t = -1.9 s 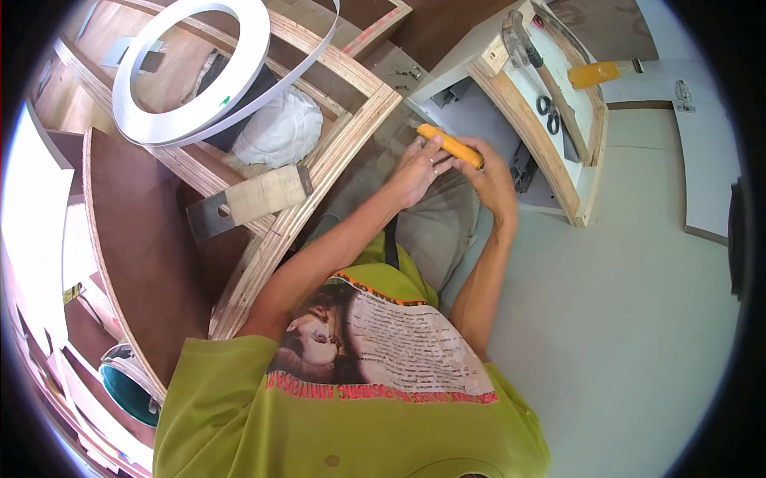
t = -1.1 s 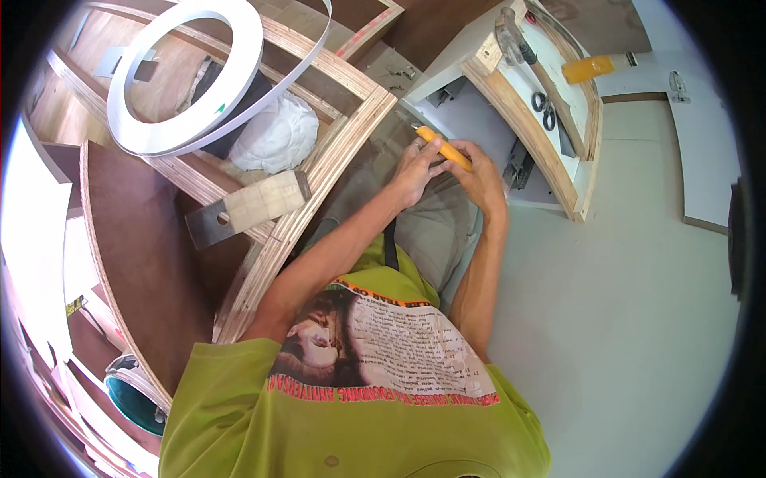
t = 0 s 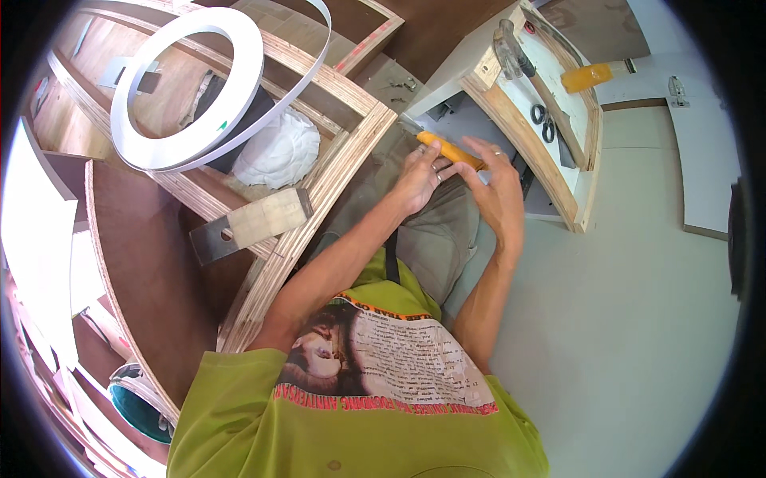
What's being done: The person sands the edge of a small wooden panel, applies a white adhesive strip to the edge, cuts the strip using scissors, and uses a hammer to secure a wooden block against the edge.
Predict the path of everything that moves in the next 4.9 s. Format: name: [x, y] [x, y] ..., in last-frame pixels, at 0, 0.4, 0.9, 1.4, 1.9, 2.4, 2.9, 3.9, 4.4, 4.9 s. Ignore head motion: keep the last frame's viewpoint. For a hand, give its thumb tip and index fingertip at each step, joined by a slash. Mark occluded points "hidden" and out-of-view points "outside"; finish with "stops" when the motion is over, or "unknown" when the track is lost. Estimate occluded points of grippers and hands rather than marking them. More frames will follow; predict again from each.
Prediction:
yellow utility knife: [449, 149] [451, 146] [450, 157] [442, 164] [510, 112] [569, 103] [559, 120] [535, 110] stops
flat steel blade with tape-wrapped handle: [251, 225] [251, 225] [251, 225] [251, 225] [251, 225] [251, 225] [251, 225] [353, 196] [425, 184] [415, 171]
left hand: [436, 140]/[447, 142] [438, 135]/[449, 137] [439, 146]/[448, 151] [441, 152]/[435, 157] [530, 140]/[514, 108] [561, 112]/[553, 96] [554, 129]/[553, 112] [401, 132]/[394, 119] [398, 129]/[398, 119] [397, 141]/[395, 138]
right hand: [465, 166]/[472, 141] [502, 152]/[508, 128] [508, 150]/[511, 129] [566, 117]/[564, 103] [589, 113]/[587, 101] [586, 150]/[587, 139] [580, 175]/[579, 163] [356, 241]/[360, 164] [444, 179]/[418, 186] [419, 181]/[422, 162]

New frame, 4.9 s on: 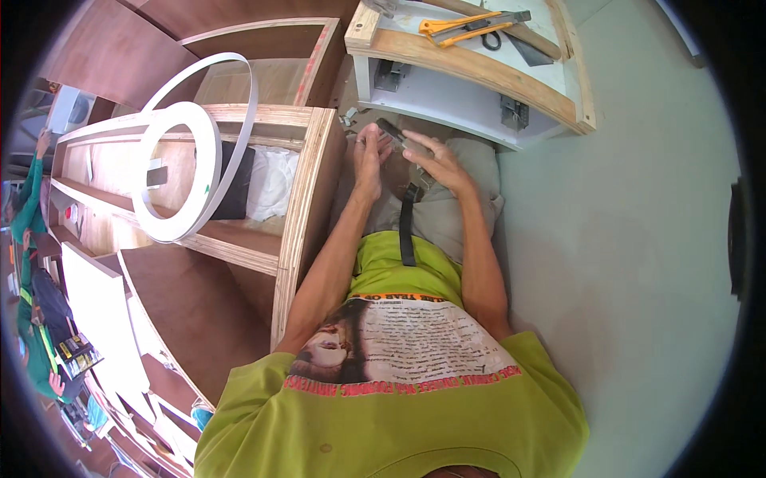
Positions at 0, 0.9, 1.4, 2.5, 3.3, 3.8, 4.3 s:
flat steel blade with tape-wrapped handle: [405, 147] [399, 135] [401, 135] [401, 134] [397, 128] stops
left hand: [371, 128]/[376, 125] [387, 128]/[386, 125] [389, 128]/[388, 127] [389, 124]/[389, 126] [385, 114]/[388, 115] [382, 118]/[383, 121] [380, 117]/[383, 119]
right hand: [409, 154]/[410, 135] [402, 152]/[411, 123] [402, 152]/[411, 125] [402, 151]/[409, 125] [398, 140]/[410, 115] stops

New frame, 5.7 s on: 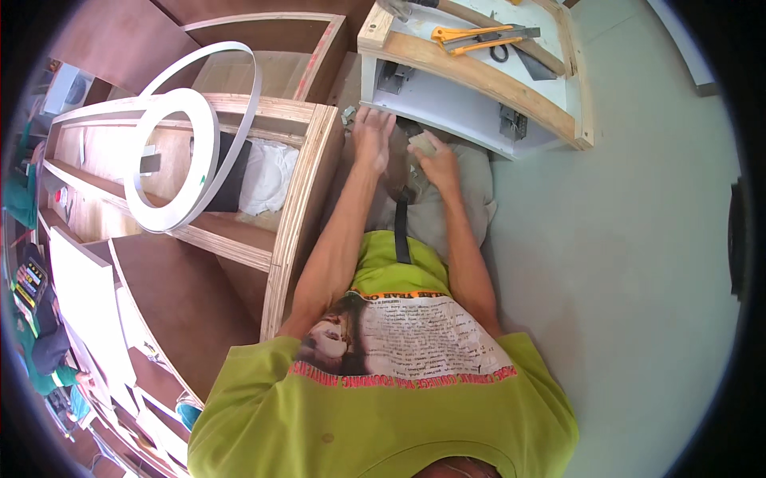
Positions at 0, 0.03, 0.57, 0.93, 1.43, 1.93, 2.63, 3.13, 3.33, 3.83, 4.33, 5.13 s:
flat steel blade with tape-wrapped handle: [416, 140] [417, 140] [418, 142] [415, 140] [410, 138] [410, 141] [409, 134] [408, 136] [405, 136] [395, 130] [425, 145] [423, 144]
left hand: [378, 112]/[374, 100] [378, 110]/[375, 98] [378, 119]/[376, 110] [403, 135]/[400, 130] [398, 134]/[399, 130] [397, 136]/[399, 131] [398, 130]/[400, 124] [398, 132]/[399, 130] [393, 127]/[393, 128] [383, 119]/[382, 120] [383, 118]/[378, 107] [356, 105]/[359, 100]
right hand: [412, 149]/[427, 132] [411, 149]/[426, 131] [411, 154]/[426, 134] [414, 156]/[426, 130] [408, 155]/[418, 129] [406, 159]/[418, 131] [406, 149]/[418, 126] [406, 151]/[418, 127] [403, 150]/[414, 127] [391, 140]/[405, 117] [419, 155]/[434, 138] [416, 157]/[429, 133]

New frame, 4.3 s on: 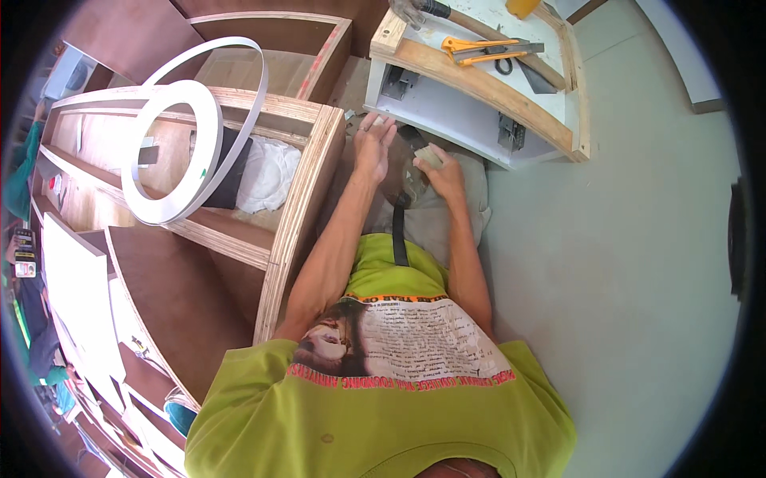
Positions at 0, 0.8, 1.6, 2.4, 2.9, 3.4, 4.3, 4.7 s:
flat steel blade with tape-wrapped handle: [423, 151] [421, 149] [425, 151] [402, 143] [391, 134] [432, 148] [428, 150] [426, 151]
left hand: [383, 122]/[379, 111] [357, 108]/[360, 103] [379, 124]/[375, 112] [393, 137]/[394, 132] [379, 124]/[379, 121] [380, 124]/[377, 110] [368, 117]/[369, 111] [370, 114]/[371, 111]
right hand: [417, 160]/[431, 145] [413, 162]/[427, 139] [419, 165]/[434, 145] [397, 159]/[411, 133] [386, 146]/[401, 122] [425, 153]/[439, 143] [421, 159]/[436, 147] [420, 160]/[433, 148]

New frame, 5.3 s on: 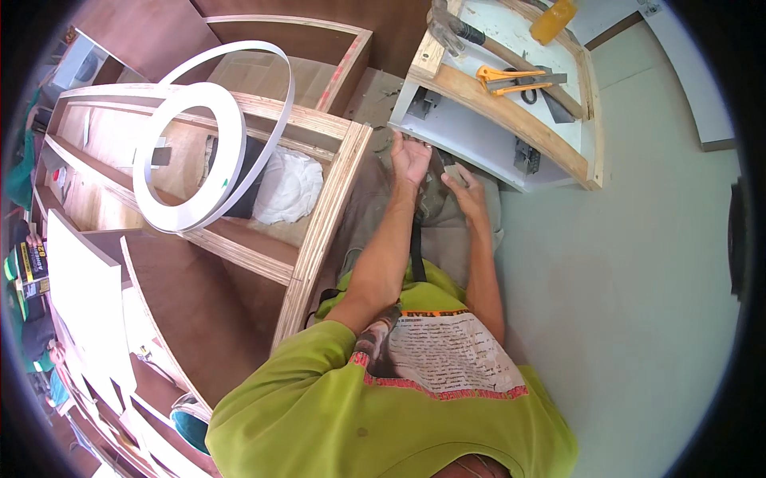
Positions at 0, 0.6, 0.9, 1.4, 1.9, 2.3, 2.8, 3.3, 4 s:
left hand: [396, 128]/[408, 118] [398, 129]/[410, 121] [396, 128]/[407, 121] [396, 128]/[409, 117] [389, 131]/[396, 125] stops
right hand: [444, 176]/[456, 166] [445, 181]/[458, 169] [447, 181]/[459, 170] [456, 189]/[468, 181] [454, 188]/[466, 182] stops

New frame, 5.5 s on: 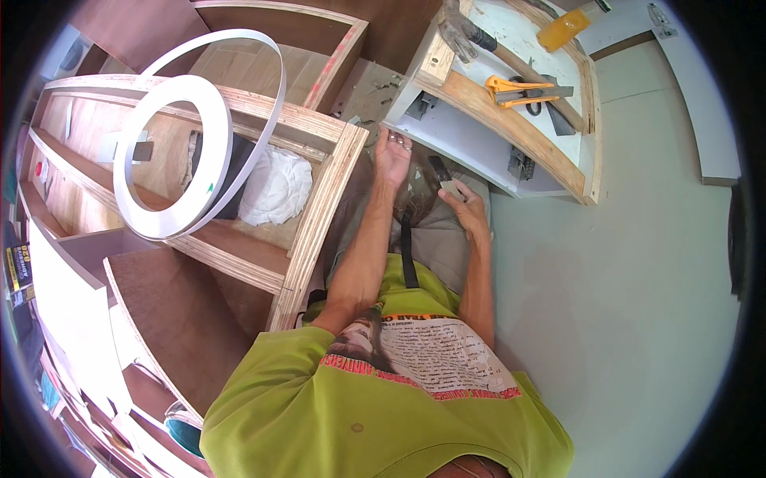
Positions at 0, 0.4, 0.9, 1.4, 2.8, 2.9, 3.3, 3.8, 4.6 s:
flat steel blade with tape-wrapped handle: [446, 183] [446, 183] [445, 183] [444, 182] [469, 192] [477, 175] [487, 142] [492, 158] [492, 158]
right hand: [441, 192]/[453, 182] [441, 193]/[453, 182] [439, 193]/[451, 182] [439, 193]/[451, 182] [466, 208]/[472, 193] [473, 192]/[482, 176] [479, 149]/[504, 140] [421, 176]/[420, 174] [396, 134]/[394, 132]

